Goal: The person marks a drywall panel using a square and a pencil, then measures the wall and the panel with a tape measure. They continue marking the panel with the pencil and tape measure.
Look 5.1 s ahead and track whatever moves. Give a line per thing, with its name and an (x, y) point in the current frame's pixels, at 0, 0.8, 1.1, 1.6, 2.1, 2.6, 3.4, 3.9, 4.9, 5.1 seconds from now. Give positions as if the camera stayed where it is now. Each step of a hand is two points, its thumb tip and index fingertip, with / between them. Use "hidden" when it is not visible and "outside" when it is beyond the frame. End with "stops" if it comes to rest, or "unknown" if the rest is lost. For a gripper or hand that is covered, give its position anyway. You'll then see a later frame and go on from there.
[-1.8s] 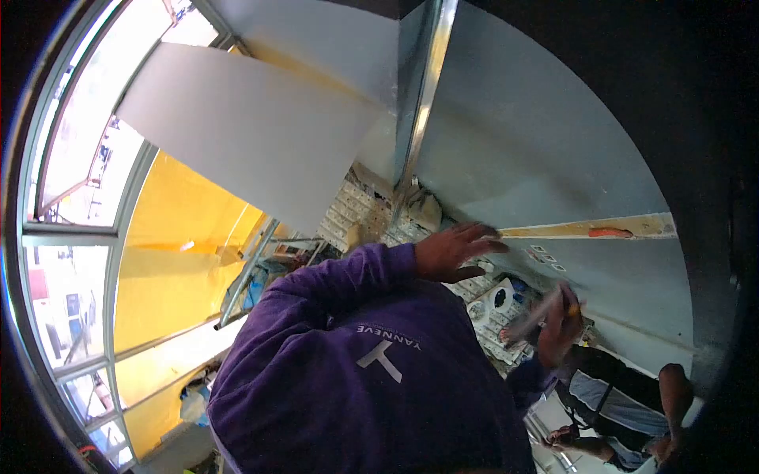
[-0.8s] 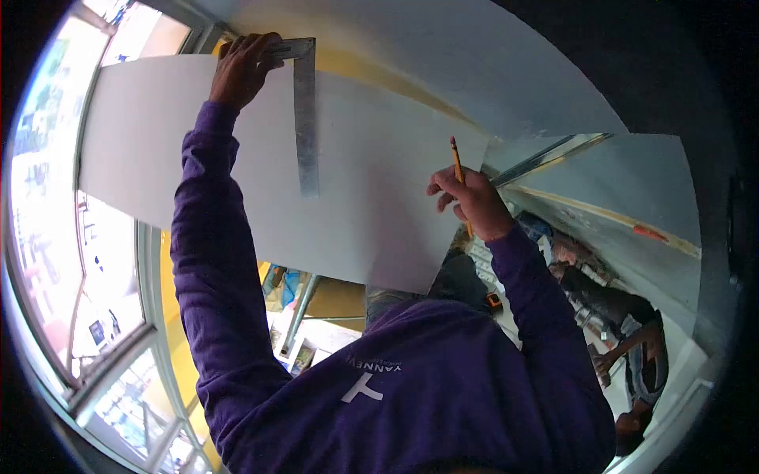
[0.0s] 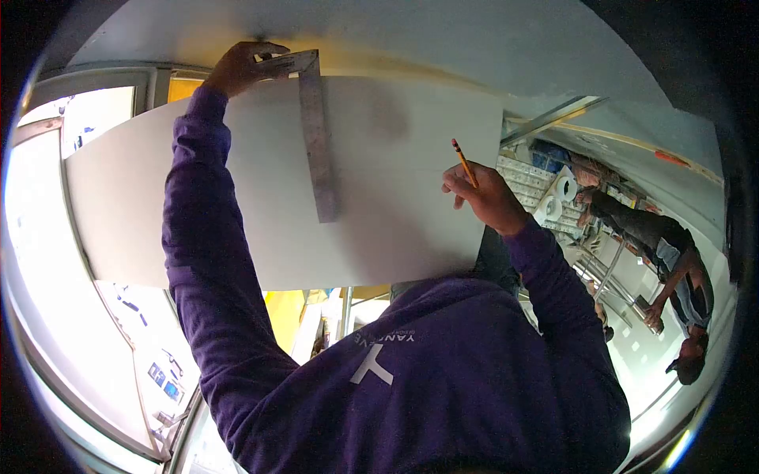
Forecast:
metal try square: (313, 118) (306, 120) (309, 122) (307, 123) (282, 120) (276, 108) (281, 105) (283, 104) (289, 104) (290, 103)
yellow pencil: (466, 166) (450, 172) (442, 175) (444, 179) (450, 179) (462, 175) (458, 168) (453, 167) (452, 164) (443, 149)
left hand: (285, 76)/(282, 55) (279, 81)/(280, 60) (283, 79)/(282, 59) (283, 80)/(284, 63) (255, 82)/(256, 66) (250, 78)/(254, 60) (255, 68)/(261, 56) (259, 69)/(262, 54) stops
right hand: (450, 179)/(451, 185) (432, 186)/(435, 190) (424, 187)/(428, 191) (426, 194)/(429, 196) (431, 187)/(434, 191) (443, 183)/(446, 186) (439, 177)/(441, 179) (434, 174)/(438, 180) (435, 171)/(437, 178) (422, 153)/(425, 151)

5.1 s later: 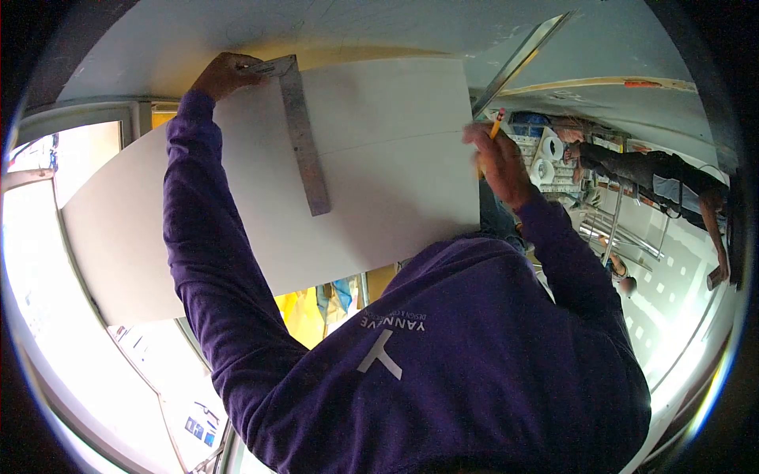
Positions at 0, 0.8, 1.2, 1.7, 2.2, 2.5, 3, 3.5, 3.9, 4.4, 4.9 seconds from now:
metal try square: (298, 116) (299, 119) (301, 119) (302, 119) (336, 111) (328, 102) (343, 223) (303, 268) (351, 288) (345, 283) (336, 294)
yellow pencil: (492, 134) (329, 85) (350, 178) (354, 184) (505, 158) (563, 161) (573, 164) (557, 153) (540, 159) (542, 166) (538, 167)
left hand: (263, 82)/(261, 65) (262, 82)/(258, 67) (266, 83)/(262, 67) (269, 81)/(263, 64) (300, 66)/(291, 47) (283, 44)/(260, 46) (249, 179)/(255, 183) (263, 272)/(281, 250) (260, 298)/(285, 294) (253, 298)/(278, 296) (249, 303)/(274, 302)
right hand: (474, 141)/(470, 140) (323, 90)/(319, 83) (350, 183)/(343, 172) (356, 198)/(346, 182) (494, 159)/(493, 150) (555, 153)/(543, 148) (576, 156)/(559, 158) (544, 152)/(539, 148) (522, 161)/(520, 157) (524, 170)/(520, 162) (520, 171)/(516, 161)

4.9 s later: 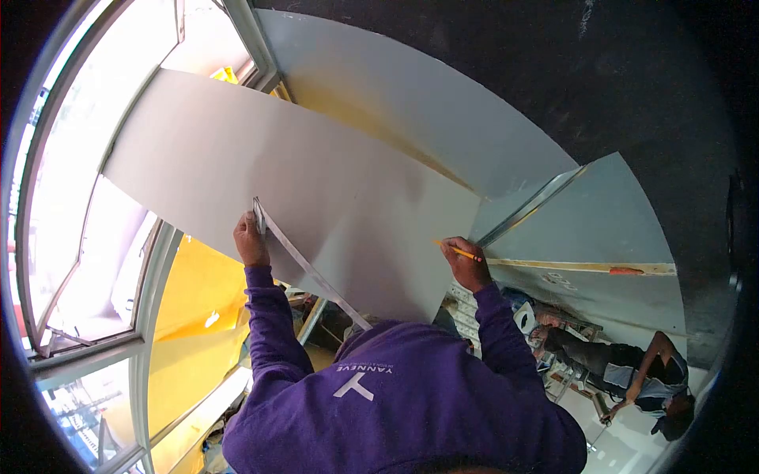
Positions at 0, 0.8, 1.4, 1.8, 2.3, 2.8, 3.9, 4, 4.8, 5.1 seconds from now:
metal try square: (292, 251) (279, 239) (307, 236) (301, 237) (299, 242) (295, 239) (296, 250) (297, 249) (296, 250) (245, 271)
yellow pencil: (459, 251) (449, 248) (466, 244) (463, 245) (465, 248) (462, 249) (453, 219) (453, 222) (453, 214) (475, 214)
left hand: (247, 210)/(256, 227) (254, 215)/(255, 201) (268, 197)/(274, 195) (264, 196)/(275, 196) (268, 201)/(272, 196) (267, 205)/(272, 199) (259, 200)/(275, 216) (262, 200)/(274, 217) (261, 200)/(274, 214) (222, 229)/(238, 227)
right hand: (444, 245)/(447, 244) (434, 248)/(435, 244) (451, 245)/(451, 244) (449, 246)/(448, 243) (451, 249)/(450, 249) (447, 252)/(448, 251) (438, 218)/(440, 220) (437, 220)/(440, 222) (441, 210)/(439, 215) (467, 217)/(463, 228)

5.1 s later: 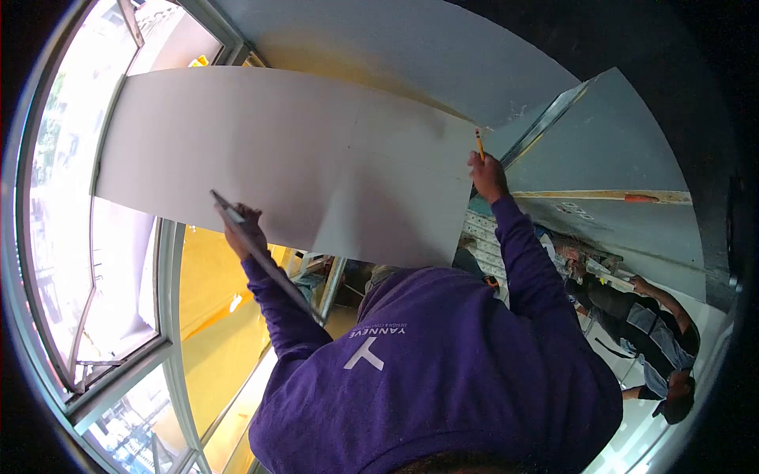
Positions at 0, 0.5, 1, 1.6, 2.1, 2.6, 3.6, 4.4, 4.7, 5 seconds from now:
metal try square: (251, 246) (215, 247) (231, 237) (297, 261) (397, 259) (400, 248) (411, 246) (407, 242) (406, 248) (412, 279)
yellow pencil: (480, 147) (475, 169) (475, 174) (475, 175) (473, 184) (475, 179) (480, 181) (481, 183) (479, 187) (489, 167)
white drywall panel: (288, 156) (288, 156) (292, 156) (314, 175) (340, 183) (333, 182) (334, 183) (341, 182) (334, 182) (329, 173)
left hand: (219, 211)/(235, 205) (200, 262)/(216, 247) (219, 245)/(236, 232) (278, 272)/(291, 254) (370, 275)/(382, 258) (375, 277)/(385, 261) (381, 277)/(395, 258) (378, 276)/(391, 259) (381, 268)/(384, 255) (404, 269)/(374, 256)
right hand: (472, 152)/(470, 164) (469, 170)/(470, 178) (469, 180)/(471, 191) (469, 183)/(471, 189) (469, 191)/(469, 193) (469, 186)/(469, 190) (467, 192)/(471, 191) (470, 190)/(475, 191) (467, 192)/(473, 195) (482, 175)/(482, 185)

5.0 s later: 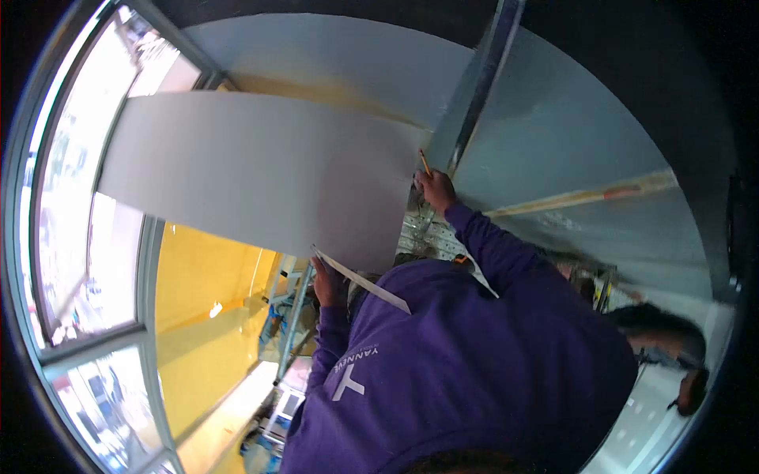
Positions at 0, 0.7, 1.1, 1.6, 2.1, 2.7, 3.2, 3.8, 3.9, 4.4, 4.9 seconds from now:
metal try square: (353, 277) (326, 269) (315, 259) (327, 258) (328, 247) (320, 237) (341, 209) (406, 192) (398, 202) (225, 347) (294, 283)
yellow pencil: (426, 165) (419, 155) (422, 158) (394, 138) (369, 124) (402, 170) (409, 185) (419, 208) (425, 212) (431, 210) (416, 189)
white drywall panel: (267, 172) (268, 168) (266, 169) (259, 171) (252, 165) (245, 162) (275, 180) stops
left hand: (343, 266)/(317, 254) (327, 262)/(291, 254) (313, 257)/(283, 245) (306, 253)/(289, 246) (281, 252)/(299, 245) (273, 256)/(301, 249) (278, 253)/(301, 238) (371, 231)/(380, 225) (360, 237)/(374, 232) (255, 362)/(258, 356) (308, 298)/(307, 300)
right hand: (417, 172)/(422, 183) (412, 165)/(419, 173) (414, 166)/(422, 175) (378, 145)/(387, 148) (359, 124)/(362, 128) (384, 168)/(383, 177) (361, 242)/(353, 216) (393, 211)/(388, 211) (395, 219)/(391, 215) (411, 194)/(415, 189) (398, 176)/(405, 176)

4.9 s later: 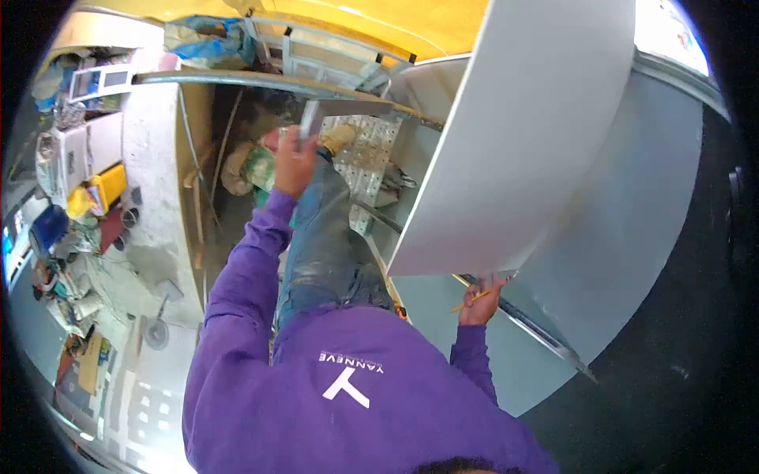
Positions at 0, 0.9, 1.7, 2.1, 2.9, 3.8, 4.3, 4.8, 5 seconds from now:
metal try square: (338, 108) (470, 147) (468, 158) (479, 150) hidden hidden hidden hidden hidden
yellow pencil: (486, 292) (454, 315) (447, 322) (450, 311) (454, 307) (473, 290) hidden hidden hidden
white drywall panel: (528, 136) (528, 136) (528, 136) (528, 136) (528, 136) (562, 112) (557, 110) (559, 108) (562, 125)
left hand: (314, 138)/(309, 135) (454, 170)/(470, 166) (457, 188)/(468, 184) (471, 175)/(481, 171) (423, 117)/(421, 121) (477, 144)/(474, 139) (438, 207)/(432, 201) (410, 204)/(409, 191) (429, 208)/(422, 199)
right hand: (506, 282)/(494, 271) (463, 299)/(458, 299) (457, 307)/(453, 307) (461, 290)/(458, 290) (465, 303)/(452, 298) (494, 280)/(480, 273) (394, 293)/(394, 290) (381, 306)/(378, 296) (392, 305)/(385, 302)

